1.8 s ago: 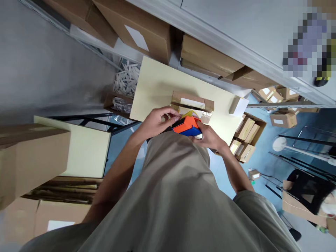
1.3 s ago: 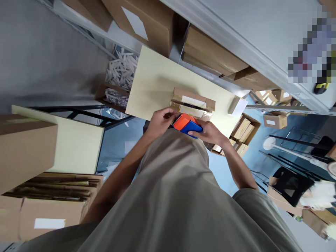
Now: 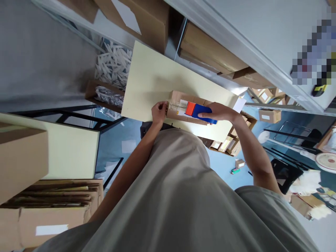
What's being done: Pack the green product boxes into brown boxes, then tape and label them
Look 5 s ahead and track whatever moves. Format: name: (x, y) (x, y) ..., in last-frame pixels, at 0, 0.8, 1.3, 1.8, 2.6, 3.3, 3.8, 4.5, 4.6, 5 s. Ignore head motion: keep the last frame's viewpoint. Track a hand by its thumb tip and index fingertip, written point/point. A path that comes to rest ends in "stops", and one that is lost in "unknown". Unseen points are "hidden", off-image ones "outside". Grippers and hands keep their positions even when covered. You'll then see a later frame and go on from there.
orange and blue tape dispenser: (201, 113) (209, 117) (238, 123) (229, 122) (218, 122) (218, 122) (218, 121) (212, 158) (211, 158) (211, 167)
small brown cardboard box: (189, 108) (195, 112) (196, 112) (197, 113) (193, 111) (191, 105) (191, 109) stops
left hand: (166, 99)/(166, 102) (186, 109)/(181, 93) (187, 109)/(181, 92) (187, 108)/(181, 92) (185, 106)/(172, 101) (168, 112)/(167, 105) (176, 136)/(172, 128) (204, 157)/(202, 154) (202, 157)/(199, 151) (207, 165)/(203, 153)
right hand: (196, 117)/(204, 117) (201, 121)/(208, 120) (226, 123)/(237, 128) unknown

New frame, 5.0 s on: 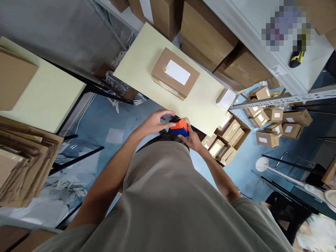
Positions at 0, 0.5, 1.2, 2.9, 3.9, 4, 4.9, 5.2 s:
orange and blue tape dispenser: (180, 128) (185, 129) (199, 127) (174, 113) (186, 102) (181, 102) (199, 114) (198, 104)
small brown cardboard box: (175, 74) (175, 74) (175, 74) (173, 66) hidden hidden (173, 73) (173, 74)
left hand: (176, 123)/(176, 115) (180, 121)/(178, 122) (164, 102)/(161, 102) (171, 78)/(162, 61) unknown
right hand: (177, 135)/(182, 128) (182, 139)/(186, 134) (199, 132)/(205, 128) (172, 118)/(174, 116) (185, 104)/(187, 101) (183, 104)/(182, 101) (198, 114)/(199, 112) (198, 106)/(201, 104)

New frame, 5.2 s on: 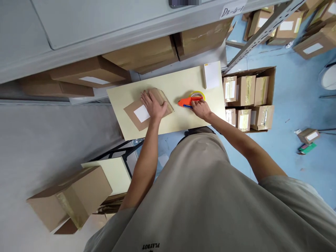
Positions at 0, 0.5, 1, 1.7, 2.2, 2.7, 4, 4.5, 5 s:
orange and blue tape dispenser: (192, 101) (187, 96) (157, 63) outside outside stops
small brown cardboard box: (149, 109) (150, 112) (147, 115) (147, 115) (150, 111) (149, 111) (173, 106) (190, 103) (171, 109)
left hand: (165, 103)/(149, 90) (169, 108)/(155, 93) (162, 89)/(151, 73) (151, 73)/(134, 50) (163, 112)/(162, 106) (164, 106)/(160, 100) (164, 107)/(173, 106) (173, 110)/(175, 110) (161, 112)/(153, 111)
right hand: (190, 107)/(192, 102) (181, 101)/(185, 98) (153, 77)/(162, 68) (110, 2)/outside (181, 124)/(179, 124) (174, 115)/(174, 114) (178, 104)/(184, 103) (206, 100)/(213, 88) (194, 98)/(188, 102)

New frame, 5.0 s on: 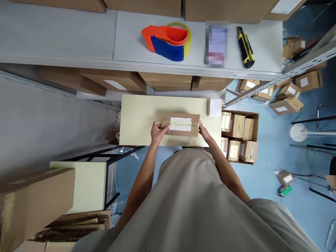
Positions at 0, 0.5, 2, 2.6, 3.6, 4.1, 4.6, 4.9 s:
white label with yellow corner: hidden hidden (215, 107) (214, 107) (217, 119) (217, 129) (196, 128) (192, 147)
left hand: (169, 125)/(162, 123) (169, 126)/(167, 123) (193, 121)/(195, 118) (201, 122)/(205, 119) (207, 119)/(209, 115) (213, 120)/(214, 116) (184, 134)/(189, 134) (177, 153)/(178, 151)
right hand: (201, 120)/(193, 123) (195, 127)/(197, 124) (214, 100)/(211, 99) (213, 98)/(210, 99) (218, 126)/(215, 126) (219, 148)/(217, 146) (201, 118)/(203, 117) (193, 139)/(197, 133)

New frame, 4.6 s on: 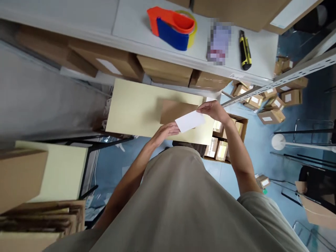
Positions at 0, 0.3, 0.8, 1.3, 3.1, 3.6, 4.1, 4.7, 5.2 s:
white label with yellow corner: (190, 121) (183, 138) (175, 158) (168, 163) (189, 117) (174, 117) (173, 128) (159, 137) (173, 126)
left hand: (177, 125)/(181, 127) (168, 143)/(169, 142) (162, 166)/(162, 163) (157, 175)/(159, 172) (135, 102)/(130, 103) (175, 122)/(171, 125) (170, 134)/(166, 134) (159, 130)/(157, 125) (164, 124)/(161, 127)
right hand: (195, 112)/(197, 112) (185, 129)/(189, 125) (174, 150)/(179, 143) (165, 151)/(168, 145) (192, 122)/(193, 126) (176, 131)/(174, 133) (181, 121)/(178, 121) (165, 143)/(165, 145) (182, 122)/(183, 128)

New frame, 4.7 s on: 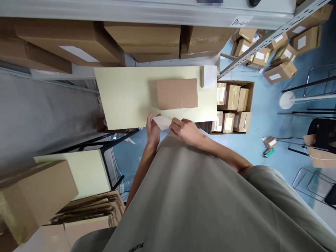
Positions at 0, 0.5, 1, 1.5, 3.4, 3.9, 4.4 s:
white label with yellow corner: (162, 122) (174, 107) (175, 94) stops
left hand: (161, 116)/(157, 111) (164, 108)/(162, 111) (165, 94)/(164, 97) (165, 95)/(165, 98) unknown
right hand: (171, 128)/(171, 130) (183, 101)/(186, 108) (186, 91)/(187, 96) (187, 93)/(187, 96) (182, 98)/(184, 89) (174, 98)/(176, 89) (181, 100)/(178, 89)

